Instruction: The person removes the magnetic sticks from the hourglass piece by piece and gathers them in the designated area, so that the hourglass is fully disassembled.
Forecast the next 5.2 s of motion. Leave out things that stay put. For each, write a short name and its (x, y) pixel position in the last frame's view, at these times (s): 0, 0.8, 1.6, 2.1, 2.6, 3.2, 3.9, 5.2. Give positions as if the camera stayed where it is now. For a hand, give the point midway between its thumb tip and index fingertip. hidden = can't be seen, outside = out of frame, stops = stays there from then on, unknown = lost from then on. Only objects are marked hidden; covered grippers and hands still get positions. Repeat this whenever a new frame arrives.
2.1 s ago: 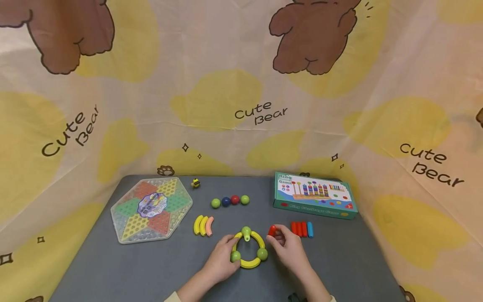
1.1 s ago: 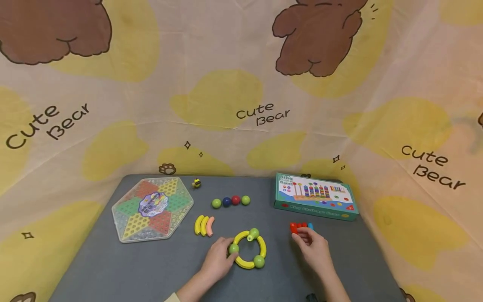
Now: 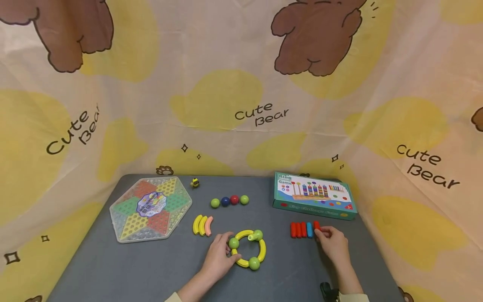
short light green magnetic stick: (253, 237) (254, 240) (256, 241) (256, 242) (256, 244) (261, 237) (271, 231) (316, 224)
green magnetic ball: (258, 235) (260, 240) (263, 242) stops
green magnetic ball: (254, 263) (249, 266) stops
curved yellow magnetic stick: (263, 249) (261, 255) (262, 257) (260, 259) stops
right hand: (317, 232) (316, 232) (287, 233) (263, 244) (254, 247) (257, 242) (266, 234) (314, 230)

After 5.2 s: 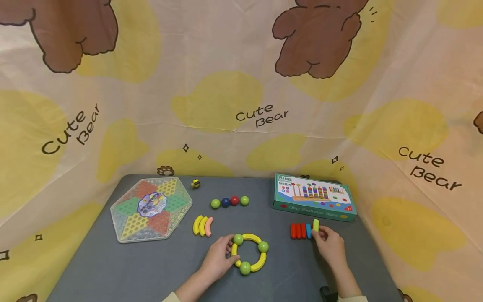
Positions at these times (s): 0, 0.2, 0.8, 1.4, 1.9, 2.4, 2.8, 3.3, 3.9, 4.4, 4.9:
left hand: (235, 249) (235, 249) (235, 248) (235, 245) (238, 263) (240, 264) (237, 262) (235, 258) (235, 258) (234, 262) (235, 253)
right hand: (313, 232) (316, 233) (318, 235) (287, 236) (250, 258) (243, 269) (242, 268) (244, 240) (237, 235) (237, 233) (249, 235)

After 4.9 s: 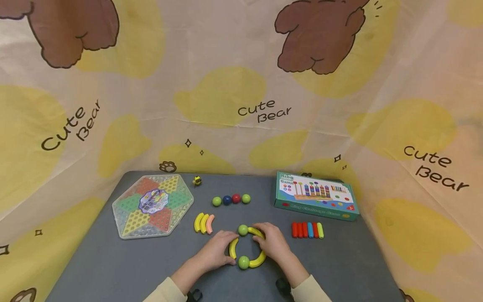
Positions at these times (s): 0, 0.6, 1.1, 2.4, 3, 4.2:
green magnetic ball: (243, 230) (243, 230) (243, 230) (243, 231) (242, 234) (234, 222)
curved yellow magnetic stick: (232, 248) (222, 229) (217, 224) stops
left hand: (235, 251) (223, 231) (219, 225) (243, 231) (242, 235) (233, 223)

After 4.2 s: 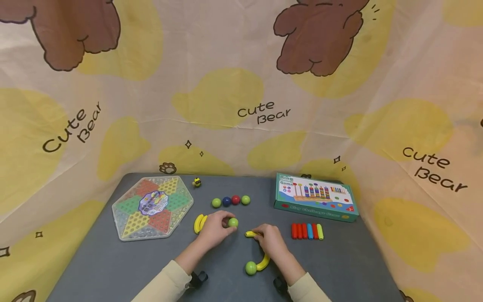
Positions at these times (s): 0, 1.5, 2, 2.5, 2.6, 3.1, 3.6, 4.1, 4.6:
green magnetic ball: (233, 223) (207, 201) stops
green magnetic ball: hidden hidden hidden hidden hidden hidden (271, 246) (263, 248) (259, 244)
green magnetic ball: (251, 268) (251, 268) (251, 268) (251, 268) (251, 268) (251, 267) (255, 270) (277, 277) (276, 271)
curved yellow magnetic stick: (253, 235) (253, 235) (254, 235) (253, 234) (253, 235) (254, 235) (260, 237) (252, 252) (248, 249)
curved yellow magnetic stick: (263, 263) (264, 264) (264, 264) (264, 264) (264, 264) (264, 264) (268, 265) (272, 254) (268, 249)
left hand: (233, 224) (205, 201) (206, 201) (225, 208) (231, 218) (253, 267) (255, 270) (248, 252) (246, 255)
right hand: (251, 236) (250, 235) (250, 235) (250, 235) (251, 235) (252, 234) (267, 242) (257, 250) (254, 249)

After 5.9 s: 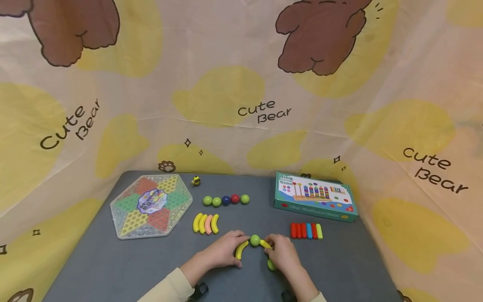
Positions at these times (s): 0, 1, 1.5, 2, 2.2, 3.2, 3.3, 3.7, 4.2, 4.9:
green magnetic ball: (255, 240) (254, 240) (246, 244) (247, 244) (244, 246) (240, 244) (240, 245) (239, 245) (241, 241) (243, 239)
green magnetic ball: (272, 264) (272, 263) (269, 258) (270, 254) (270, 252) (269, 244) (267, 243) (263, 215) (258, 202) (255, 199)
curved yellow magnetic stick: (241, 248) (222, 223) stops
curved yellow magnetic stick: (266, 245) (266, 244) (259, 243) (259, 244) (257, 245) (253, 246) (253, 247) (253, 248) (250, 255) (246, 257)
left hand: (244, 253) (224, 224) (237, 229) (249, 247) (246, 248) (243, 247) (243, 248) (242, 249) (240, 243) (241, 245)
right hand: (261, 248) (262, 247) (255, 245) (262, 253) (262, 255) (261, 246) (261, 242) (259, 215) (254, 202) (252, 199)

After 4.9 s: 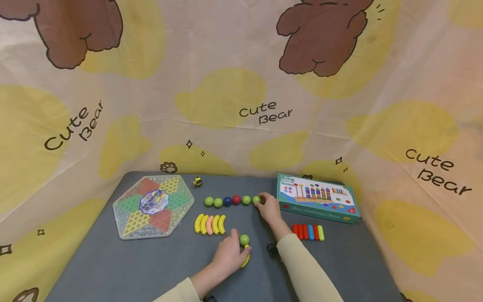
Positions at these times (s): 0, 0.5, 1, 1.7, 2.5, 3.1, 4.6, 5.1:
green magnetic ball: (244, 240) (248, 240) (255, 244) (262, 242) (263, 243) (263, 242) (264, 214) (263, 203)
curved yellow magnetic stick: (247, 258) (245, 251) (246, 249) (247, 251) (247, 245) (231, 227) (227, 224) (227, 224)
left hand: (243, 245) (244, 250) (246, 251) (246, 254) (249, 247) (233, 228) (241, 255) (243, 258)
right hand: (254, 200) (255, 202) (249, 233) (256, 245) (259, 244) (259, 244) (260, 214) (259, 204)

